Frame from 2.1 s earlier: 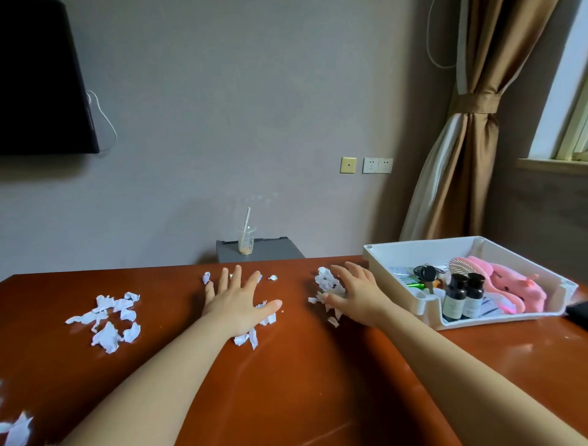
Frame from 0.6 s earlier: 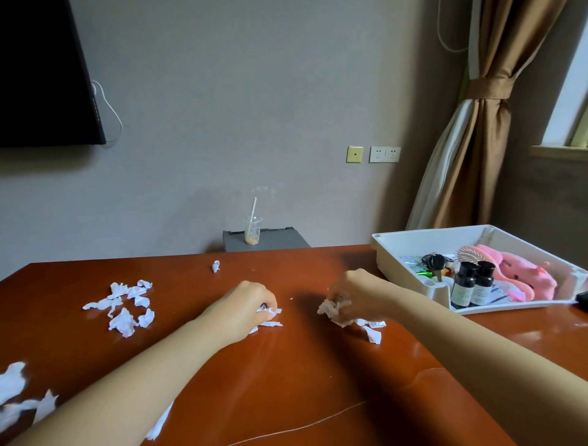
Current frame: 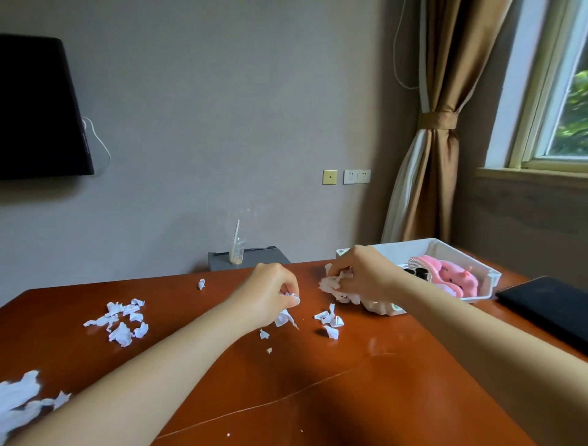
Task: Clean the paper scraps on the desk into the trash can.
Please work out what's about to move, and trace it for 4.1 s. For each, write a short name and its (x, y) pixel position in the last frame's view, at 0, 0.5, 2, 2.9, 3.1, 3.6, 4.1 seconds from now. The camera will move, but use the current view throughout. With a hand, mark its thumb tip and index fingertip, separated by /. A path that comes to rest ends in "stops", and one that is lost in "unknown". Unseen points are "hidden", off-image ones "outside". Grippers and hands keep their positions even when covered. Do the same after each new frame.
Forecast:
bunch of white paper scraps: (287, 311) (430, 360) outside hidden hidden hidden hidden
bunch of white paper scraps: (337, 286) (486, 345) outside hidden hidden hidden hidden
left hand: (297, 295)/(297, 299) (448, 343)/(443, 340) outside outside outside outside (371, 389)/(379, 364)
right hand: (337, 276)/(327, 273) (485, 334)/(461, 322) outside outside outside outside/(566, 416) (533, 387)/(502, 377)

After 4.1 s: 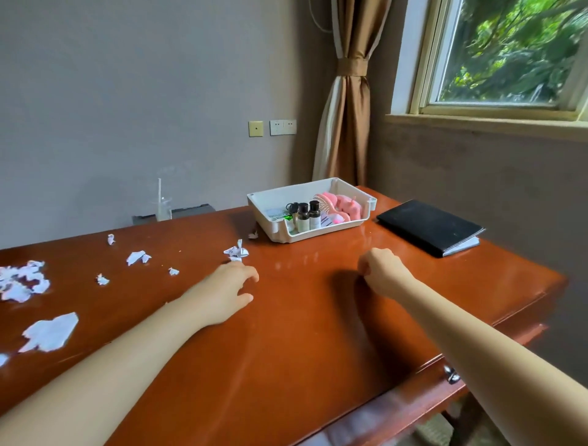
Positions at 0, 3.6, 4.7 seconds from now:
small bunch of white paper scraps: (138, 257) (49, 369) (434, 383)
small bunch of white paper scraps: (236, 251) (111, 365) (493, 368)
left hand: (255, 292)/(265, 275) (38, 366)/(41, 355) (442, 373)/(452, 380)
right hand: (376, 274)/(360, 272) (108, 355)/(105, 357) (469, 363)/(473, 378)

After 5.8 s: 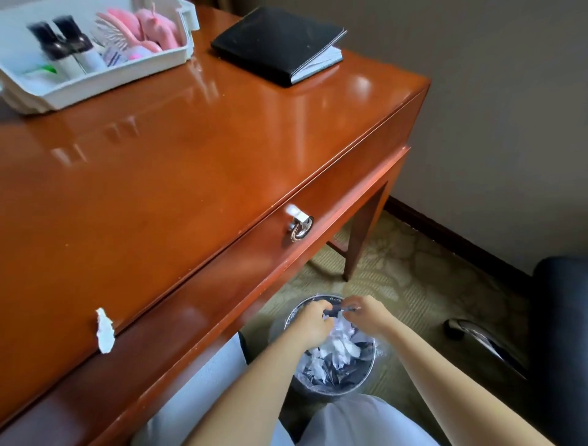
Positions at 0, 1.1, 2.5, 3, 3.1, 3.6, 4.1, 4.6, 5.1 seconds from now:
bunch of torn white paper pieces: outside outside outside outside outside outside outside outside (110, 162)
left hand: (331, 316)/(333, 307) (94, 425)/(117, 384) unknown
right hand: (346, 311)/(339, 305) (117, 327)/(106, 297) unknown

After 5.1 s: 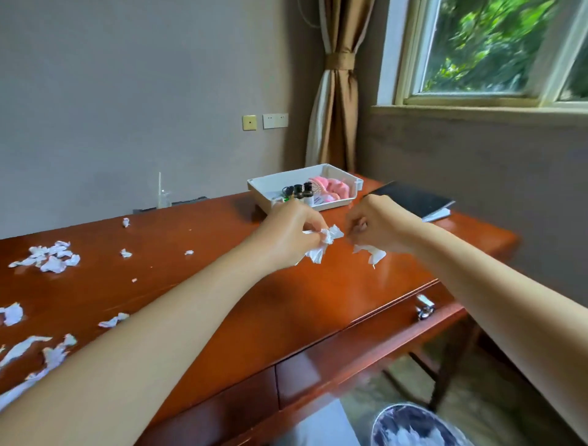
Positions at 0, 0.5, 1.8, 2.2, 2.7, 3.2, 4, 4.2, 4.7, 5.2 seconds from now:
bunch of torn white paper pieces: (322, 242) (493, 308) (435, 422) hidden hidden hidden hidden hidden hidden hidden
bunch of torn white paper pieces: (369, 251) (523, 330) (453, 425) hidden hidden hidden hidden hidden hidden hidden
bunch of crumpled white paper scraps: (49, 257) (49, 257) (49, 257) (49, 257) (49, 257) (49, 257) (49, 257) (49, 257) (60, 257) (77, 253)
small bunch of white paper bits: hidden hidden hidden hidden hidden hidden (175, 256) (142, 274) (132, 269) (127, 248)
left hand: (329, 229)/(332, 227) (498, 296)/(500, 301) (437, 418)/(437, 417) (455, 411)/(453, 409) (445, 353)/(443, 342) (289, 287)/(299, 277) (72, 280)/(72, 257) (65, 277)/(50, 253) (71, 264)/(46, 243) (75, 248)/(69, 236)
right hand: (350, 235)/(345, 240) (494, 312)/(496, 310) (446, 431)/(441, 432) (463, 408)/(459, 407) (458, 343)/(454, 345) (330, 286)/(315, 285) (162, 272)/(175, 258) (141, 281)/(140, 273) (132, 266)/(127, 273) (128, 247)/(125, 252)

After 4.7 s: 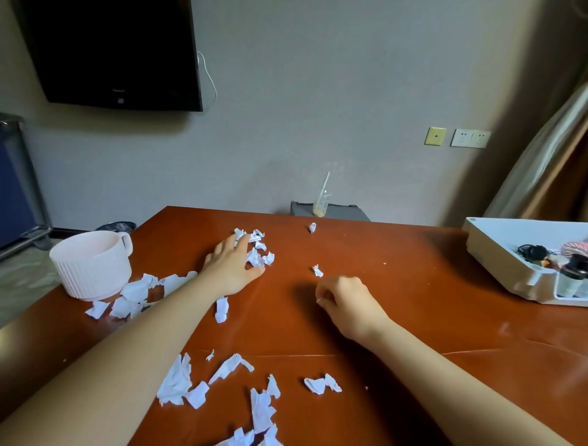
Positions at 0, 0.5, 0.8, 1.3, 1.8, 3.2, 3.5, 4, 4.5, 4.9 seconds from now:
bunch of crumpled white paper scraps: (254, 249) (261, 245) (258, 246) (256, 246) (257, 251) (210, 286) (208, 287) (231, 270) (422, 312) outside
small bunch of white paper bits: (322, 296) (313, 262) (313, 233) (308, 232) (268, 240) (219, 315) (214, 312) (268, 278) (523, 324) outside
left hand: (264, 263)/(248, 231) (265, 242)/(260, 226) (253, 242)/(261, 238) (249, 244)/(256, 232) (250, 238)/(263, 236) (203, 290)/(224, 272) (204, 283)/(220, 272) (242, 255)/(248, 249) (481, 311)/(480, 300) outside
right hand: (323, 293)/(316, 298) (314, 260)/(310, 265) (313, 238)/(309, 241) (312, 231)/(309, 233) (270, 240)/(266, 247) (222, 313)/(220, 314) (216, 306)/(212, 308) (264, 273)/(270, 278) (499, 315)/(515, 321) outside

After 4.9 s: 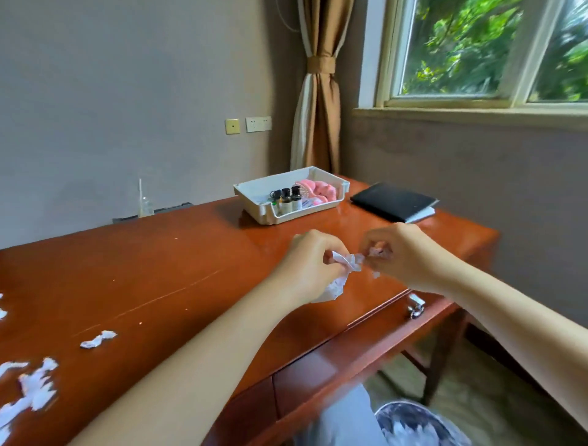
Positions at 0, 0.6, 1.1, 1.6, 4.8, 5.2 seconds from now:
bunch of crumpled white paper scraps: (339, 274) (450, 380) (428, 404) (427, 423) hidden hidden
small bunch of white paper bits: (376, 257) (481, 376) (457, 423) (457, 435) hidden hidden
pile of torn white paper pieces: (29, 394) hidden hidden hidden outside outside
left hand: (349, 258)/(353, 254) (449, 375)/(458, 384) (427, 400)/(432, 403) (428, 417)/(424, 406) unknown
right hand: (360, 259)/(358, 259) (471, 372)/(474, 377) (453, 424)/(446, 425) (447, 430)/(442, 428) outside outside

